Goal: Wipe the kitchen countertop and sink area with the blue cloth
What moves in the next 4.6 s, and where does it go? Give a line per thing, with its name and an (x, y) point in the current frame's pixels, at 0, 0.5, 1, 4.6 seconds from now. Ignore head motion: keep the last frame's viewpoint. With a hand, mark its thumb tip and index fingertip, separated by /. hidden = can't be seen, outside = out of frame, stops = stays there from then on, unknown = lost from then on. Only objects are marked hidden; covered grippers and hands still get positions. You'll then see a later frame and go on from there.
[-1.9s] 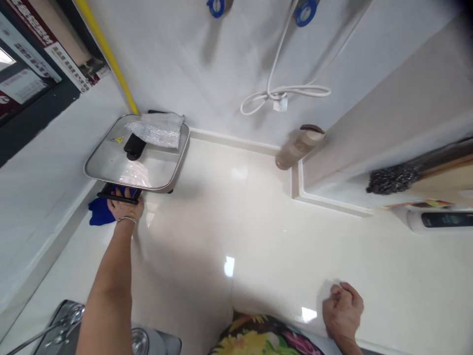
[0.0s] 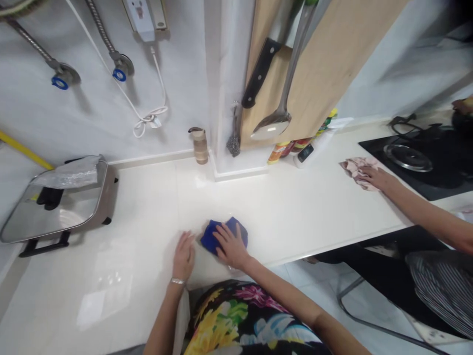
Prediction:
blue cloth: (224, 237) (271, 222) (289, 199) (265, 246)
left hand: (192, 247)/(195, 236) (156, 243)/(143, 238) (158, 242)/(142, 237) unknown
right hand: (220, 248)/(214, 234) (265, 229)/(265, 215) (278, 197)/(285, 189) (257, 254)/(258, 236)

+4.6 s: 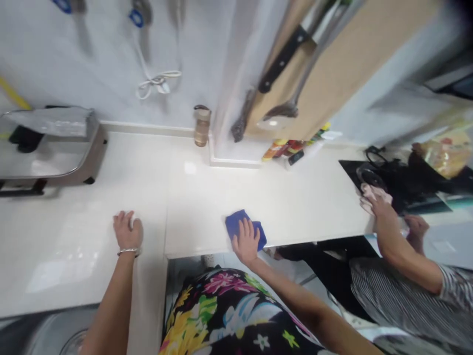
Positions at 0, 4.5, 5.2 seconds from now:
blue cloth: (244, 230) outside (27, 323)
right hand: (236, 235)/(240, 221) outside (37, 345)/(20, 346)

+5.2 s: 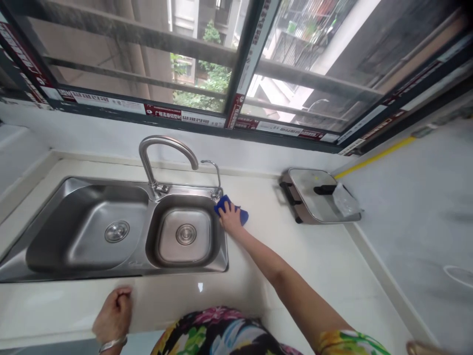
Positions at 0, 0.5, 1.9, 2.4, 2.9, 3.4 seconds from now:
blue cloth: (231, 211) (233, 226) (231, 224) (236, 227) (235, 193) (236, 210)
right hand: (221, 219)/(220, 210) (225, 235)/(222, 222) (221, 234)/(218, 224) (230, 237)/(224, 222) (225, 197)/(226, 186) (228, 214)/(227, 202)

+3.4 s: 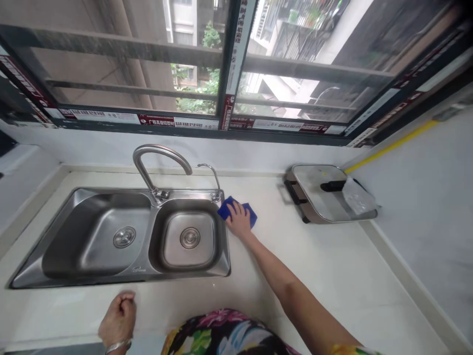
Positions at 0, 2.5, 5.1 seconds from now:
blue cloth: (236, 212) (207, 183) hidden
right hand: (229, 217)/(228, 204) (232, 197)/(226, 198) unknown

